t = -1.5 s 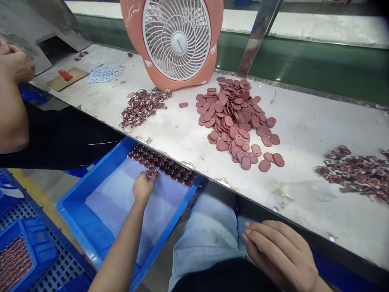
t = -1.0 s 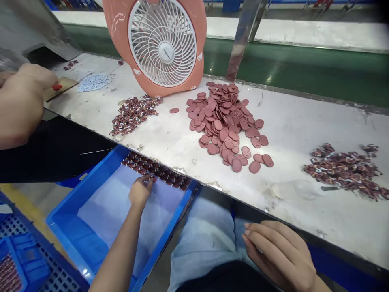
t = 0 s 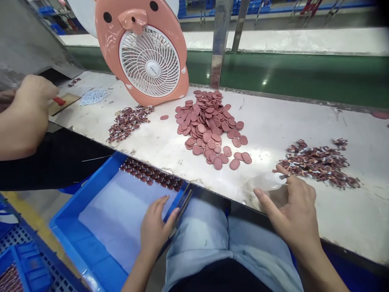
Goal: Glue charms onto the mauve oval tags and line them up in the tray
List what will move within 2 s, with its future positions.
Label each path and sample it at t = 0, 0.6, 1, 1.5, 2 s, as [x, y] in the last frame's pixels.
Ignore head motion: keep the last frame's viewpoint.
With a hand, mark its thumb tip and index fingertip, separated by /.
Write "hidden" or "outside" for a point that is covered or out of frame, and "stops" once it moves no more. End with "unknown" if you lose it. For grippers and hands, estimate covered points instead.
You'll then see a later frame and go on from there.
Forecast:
clear glue bottle: [265, 183] [266, 185] [265, 186] [270, 183] [311, 201]
blue plastic tray: [120, 221] [124, 229] stops
mauve oval tag: hidden hidden hidden [193, 141] [234, 190]
left hand: [171, 207]/[168, 198] [178, 225]/[179, 212] [180, 213]/[175, 200] [192, 145]/[193, 141] [221, 185]/[228, 187]
right hand: [258, 191]/[275, 170] [258, 191]/[272, 173] [258, 190]/[271, 171] [259, 187]/[262, 177] [282, 203]/[280, 192]

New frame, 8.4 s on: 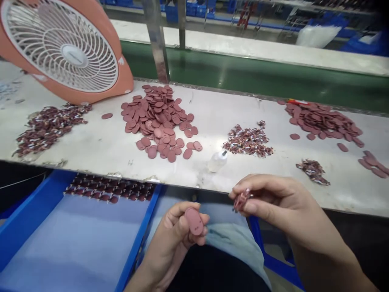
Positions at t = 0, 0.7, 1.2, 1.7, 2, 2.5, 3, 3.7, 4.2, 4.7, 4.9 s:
mauve oval tag: [194, 221] [193, 234] [193, 233] [193, 233] [192, 237] [189, 249] [192, 230] [189, 228] [185, 233] [188, 251] [186, 243]
small brown and white charm: [242, 200] [202, 228] [201, 229] [198, 236] [199, 247] [198, 244] [198, 240] [190, 238] [190, 244] [208, 284] [200, 274]
left hand: [188, 214]/[195, 207] [187, 229]/[199, 224] [188, 222]/[198, 232] [189, 223]/[198, 232] [189, 232]/[199, 228] [189, 263]/[197, 237] [190, 225]/[198, 224] [183, 222]/[195, 230] [180, 229]/[193, 223] [191, 272]/[194, 239] [188, 260]/[194, 233]
right hand: [242, 204]/[238, 194] [209, 238]/[203, 236] [209, 235]/[202, 239] [207, 244]/[198, 246] [206, 258]/[198, 253] unknown

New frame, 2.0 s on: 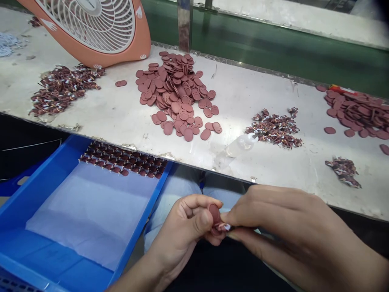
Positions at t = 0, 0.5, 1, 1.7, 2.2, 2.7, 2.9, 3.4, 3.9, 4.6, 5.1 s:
mauve oval tag: [214, 216] [217, 227] [213, 209] [208, 207] [207, 211] [215, 229] [212, 221] [210, 206] [208, 203] [199, 200] [201, 214]
small brown and white charm: [224, 227] [222, 223] [221, 220] [213, 216] [215, 223] [234, 264] [228, 254] [216, 217] [212, 212] [202, 194] [215, 228]
left hand: [213, 211]/[220, 208] [222, 242]/[224, 217] [213, 204]/[218, 205] [204, 200]/[213, 209] [204, 206]/[214, 202] [222, 252]/[220, 219] [217, 238]/[220, 213] [210, 203]/[217, 199] [203, 197]/[215, 197] [196, 188]/[203, 198] [197, 219]/[205, 198]

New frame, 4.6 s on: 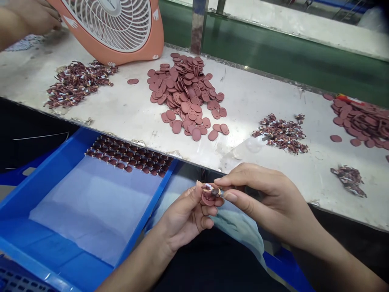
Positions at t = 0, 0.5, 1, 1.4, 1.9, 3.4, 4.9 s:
clear glue bottle: [249, 148] [249, 148] [249, 148] [249, 148] [249, 148] [249, 148] [257, 151]
mauve oval tag: [208, 197] [213, 210] [214, 210] [212, 203] [216, 177] [130, 173] [134, 167]
small brown and white charm: [212, 191] [227, 224] [223, 225] [217, 208] [209, 185] [126, 174] hidden
left hand: [205, 186]/[212, 196] [209, 214]/[216, 195] [209, 211]/[221, 202] [207, 193]/[220, 197] [199, 190]/[196, 187] [133, 175]/[129, 174] [172, 126]/[173, 128]
right hand: [225, 194]/[215, 189] [242, 192]/[233, 187] [248, 231]/[240, 210] [225, 214]/[218, 202] [221, 191]/[218, 185] [222, 186]/[217, 181] [243, 158]/[251, 148]

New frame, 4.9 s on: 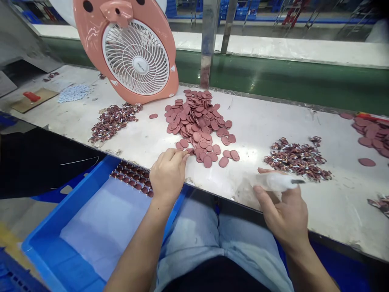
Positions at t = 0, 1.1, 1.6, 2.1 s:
clear glue bottle: [272, 182] [265, 216] [282, 235] [311, 269]
mauve oval tag: [189, 152] [209, 214] [214, 222] [219, 233]
left hand: [187, 156]/[187, 156] [206, 215]/[211, 205] [207, 219]/[216, 209] [211, 236]/[220, 220]
right hand: [258, 187]/[265, 176] [256, 221]/[262, 200] unknown

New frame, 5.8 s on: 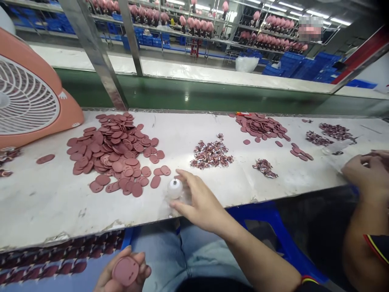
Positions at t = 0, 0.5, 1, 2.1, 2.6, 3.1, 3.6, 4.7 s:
mauve oval tag: hidden hidden [143, 273] outside outside outside outside [152, 286]
small brown and white charm: hidden [211, 159] [217, 187] outside outside outside outside outside
right hand: [177, 201]/[178, 172] [206, 161]/[206, 155] [218, 187]/[214, 187] outside outside outside outside outside

